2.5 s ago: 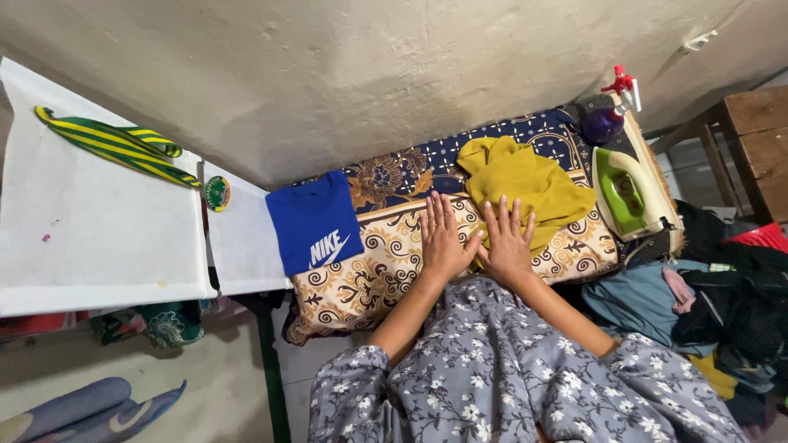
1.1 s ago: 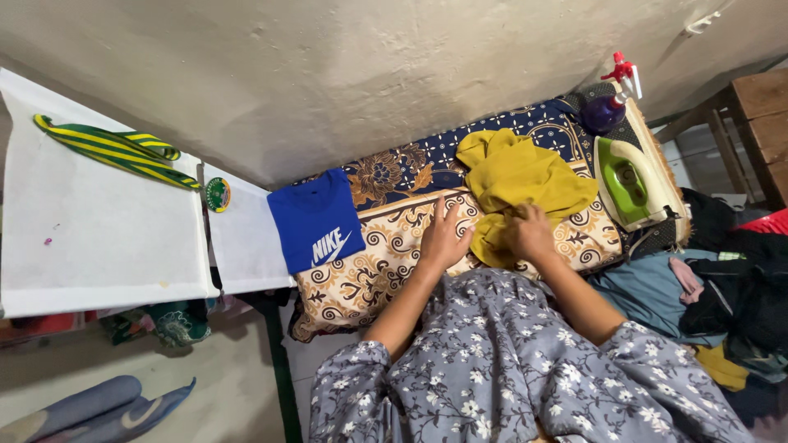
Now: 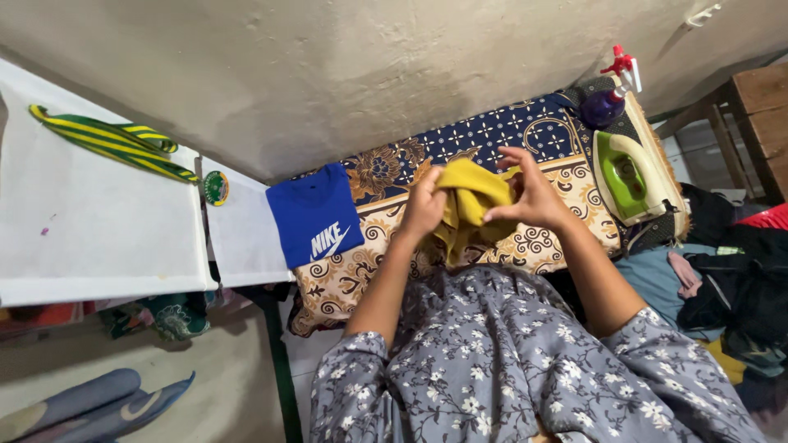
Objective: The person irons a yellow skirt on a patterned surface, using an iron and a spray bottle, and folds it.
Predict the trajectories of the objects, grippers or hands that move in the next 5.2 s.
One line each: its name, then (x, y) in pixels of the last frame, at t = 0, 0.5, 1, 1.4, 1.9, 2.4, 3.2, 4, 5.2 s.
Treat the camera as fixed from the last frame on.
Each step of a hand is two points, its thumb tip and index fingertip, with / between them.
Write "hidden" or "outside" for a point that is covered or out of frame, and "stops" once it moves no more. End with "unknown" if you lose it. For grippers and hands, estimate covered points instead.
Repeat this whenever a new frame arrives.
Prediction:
yellow skirt: (470, 207) (451, 193) (513, 176) (499, 188) (482, 194) (480, 191) (493, 203) (513, 162) (499, 174)
left hand: (442, 193)/(456, 182) (381, 146)/(398, 138) (445, 174)/(434, 152) (482, 184)/(483, 175) (455, 168)/(461, 157) (526, 208)/(531, 211) (409, 162)/(406, 150) (403, 178)/(424, 177) (383, 151)/(392, 149)
right hand: (489, 219)/(502, 153) (523, 175)/(519, 168) (556, 141)/(533, 127) (523, 178)/(561, 116) (510, 174)/(534, 153) (476, 198)/(474, 188) (529, 158)/(504, 152) (629, 98)/(621, 94) (676, 121)/(633, 121)

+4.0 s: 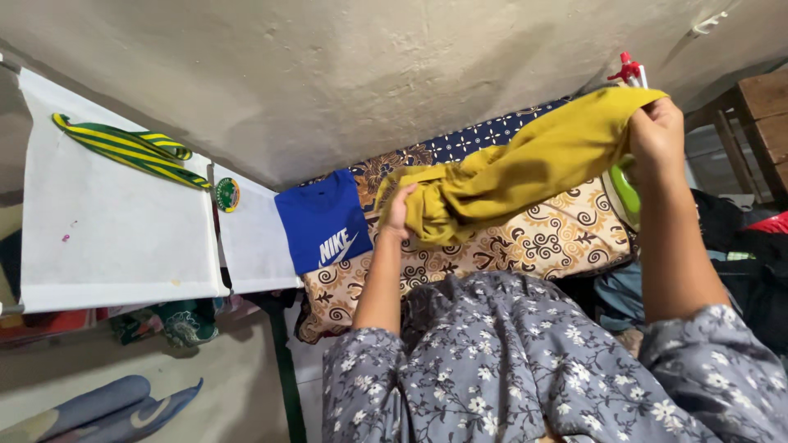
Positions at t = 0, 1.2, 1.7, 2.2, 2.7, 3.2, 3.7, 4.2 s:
yellow skirt: (517, 166) (504, 178) (515, 135) (559, 148) (481, 219) (460, 220) (463, 214) (468, 218)
left hand: (409, 183)/(430, 182) (389, 156)/(398, 154) (389, 99)/(394, 88) (397, 180)/(400, 185) (429, 278)/(416, 288) (422, 302)/(409, 300) (417, 243)/(398, 244) (411, 221)/(386, 222)
right hand: (631, 102)/(623, 98) (679, 123)/(636, 124) (688, 62)/(704, 33) unknown

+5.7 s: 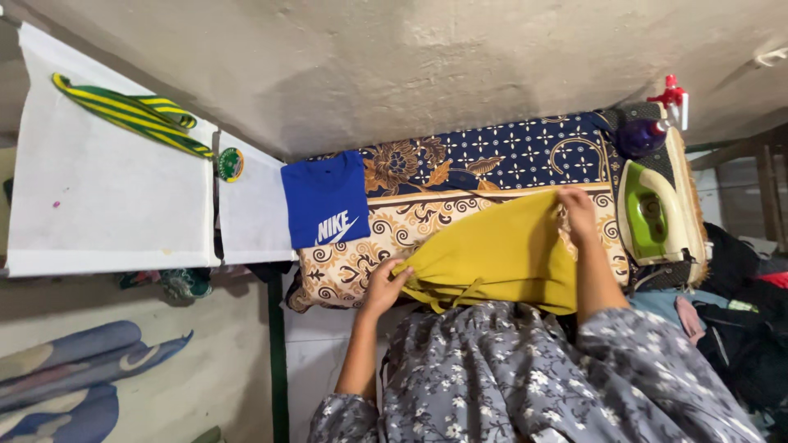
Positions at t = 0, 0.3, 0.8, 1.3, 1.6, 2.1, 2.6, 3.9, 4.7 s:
yellow skirt: (495, 258) (534, 281) (504, 229) (492, 222) (489, 219) (497, 217) (496, 218) (480, 223) (476, 227)
green and white iron: (651, 214) (651, 214) (651, 214) (651, 214) (651, 214) (651, 214) (651, 214) (499, 221) (477, 202)
left hand: (412, 272)/(406, 264) (416, 296)/(416, 289) (415, 196)/(407, 192) (414, 171)/(403, 173) (422, 192)/(397, 200) (441, 241)/(419, 233) (435, 242)/(422, 236) (418, 237)/(410, 241) (417, 234)/(411, 235)
right hand: (559, 190)/(558, 188) (700, 260)/(695, 267) (624, 140)/(625, 142) (579, 123)/(578, 126) (566, 189)/(589, 181) (588, 253)/(596, 256) (615, 235)/(624, 233) (513, 228)/(527, 218) (491, 207)/(505, 196)

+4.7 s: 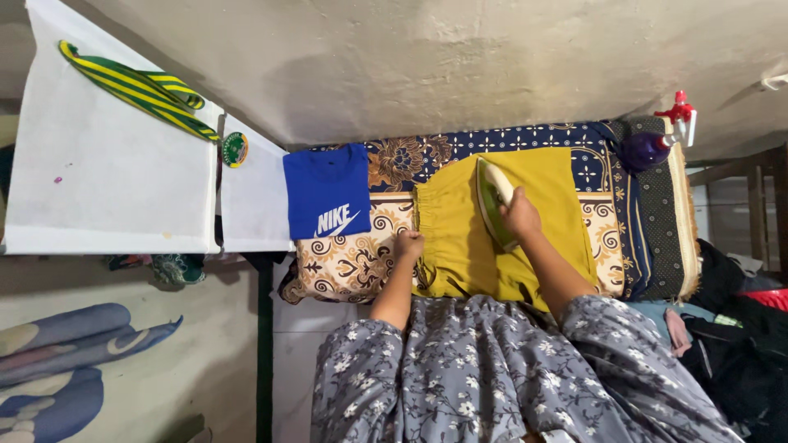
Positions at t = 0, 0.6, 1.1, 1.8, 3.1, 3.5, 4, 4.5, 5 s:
yellow skirt: (486, 228) (503, 227) (507, 219) (506, 216) (505, 217) (499, 219) stops
green and white iron: (496, 201) (479, 202) (463, 212) (458, 226) (510, 254) (568, 241) (572, 223) (577, 181) (559, 173)
left hand: (426, 231)/(420, 232) (426, 229)/(421, 231) (426, 228)/(421, 229) (432, 233)/(421, 236) (429, 234)/(420, 234) (428, 235)/(421, 234) (436, 225)/(427, 224) (436, 200)/(421, 191) (434, 224)/(428, 194)
right hand: (503, 208)/(517, 198) (487, 209)/(500, 196) (474, 221)/(485, 207) (471, 235)/(478, 222) (526, 262)/(525, 249) (576, 250)/(587, 241) (580, 228)/(599, 223) (576, 175)/(597, 183) (559, 167)/(574, 176)

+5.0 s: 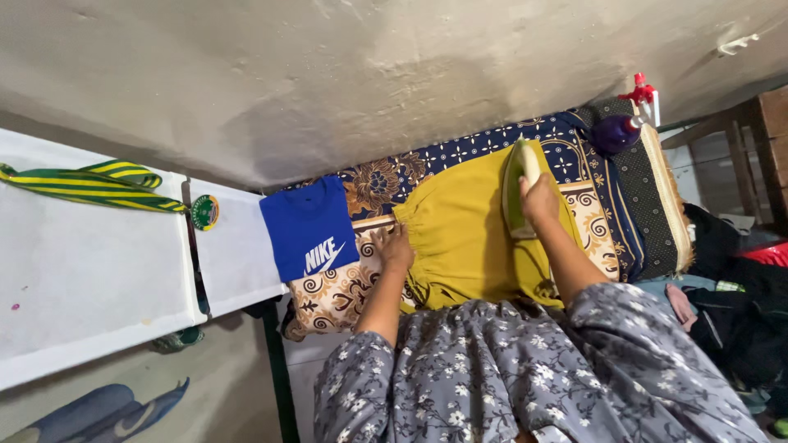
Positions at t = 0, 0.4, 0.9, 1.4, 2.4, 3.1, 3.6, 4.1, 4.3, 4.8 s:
green and white iron: (522, 185) (509, 188) (490, 194) (474, 195) (473, 202) (549, 189) stops
purple spray bottle with red nozzle: (621, 126) (621, 126) (621, 126) (621, 126) (621, 126) (621, 126) (650, 127) (556, 249) (536, 275) (558, 289)
left hand: (413, 252)/(402, 223) (400, 246)/(400, 224) (394, 256)/(400, 224) (394, 261)/(400, 221) (396, 257)/(399, 221) (392, 244)/(392, 222) (393, 245)/(391, 224) (393, 260)/(391, 229) (395, 257)/(392, 227) (403, 249)/(396, 220)
right hand: (522, 177)/(539, 183) (507, 183)/(525, 185) (490, 189)/(508, 190) (476, 194)/(493, 193) (475, 200)/(491, 196) (604, 140)/(635, 142) (674, 125)/(685, 122) (543, 219)/(555, 209) (499, 257)/(506, 252) (522, 268)/(531, 267)

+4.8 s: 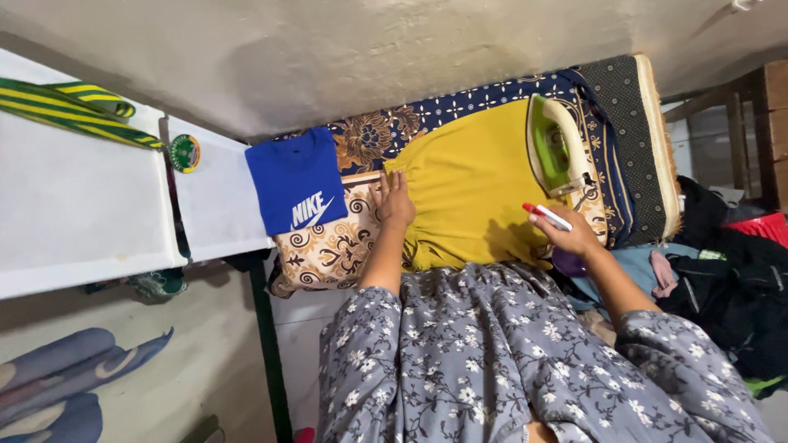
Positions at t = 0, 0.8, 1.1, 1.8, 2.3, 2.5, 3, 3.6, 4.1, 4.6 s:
green and white iron: (557, 146) (557, 146) (557, 146) (567, 135) (517, 188) (511, 176) (491, 157) (480, 157) (464, 158) (448, 164)
purple spray bottle with red nozzle: (563, 246) (657, 82) (654, 73) (639, 75) stops
right hand: (531, 221)/(539, 221) (695, 58)/(702, 57) (683, 53)/(694, 54) (570, 146)/(596, 135) (533, 200)/(546, 194) (522, 192)/(535, 186) (503, 168)/(513, 146) (490, 166)/(499, 148) (475, 169)/(483, 148) (458, 175)/(466, 159)

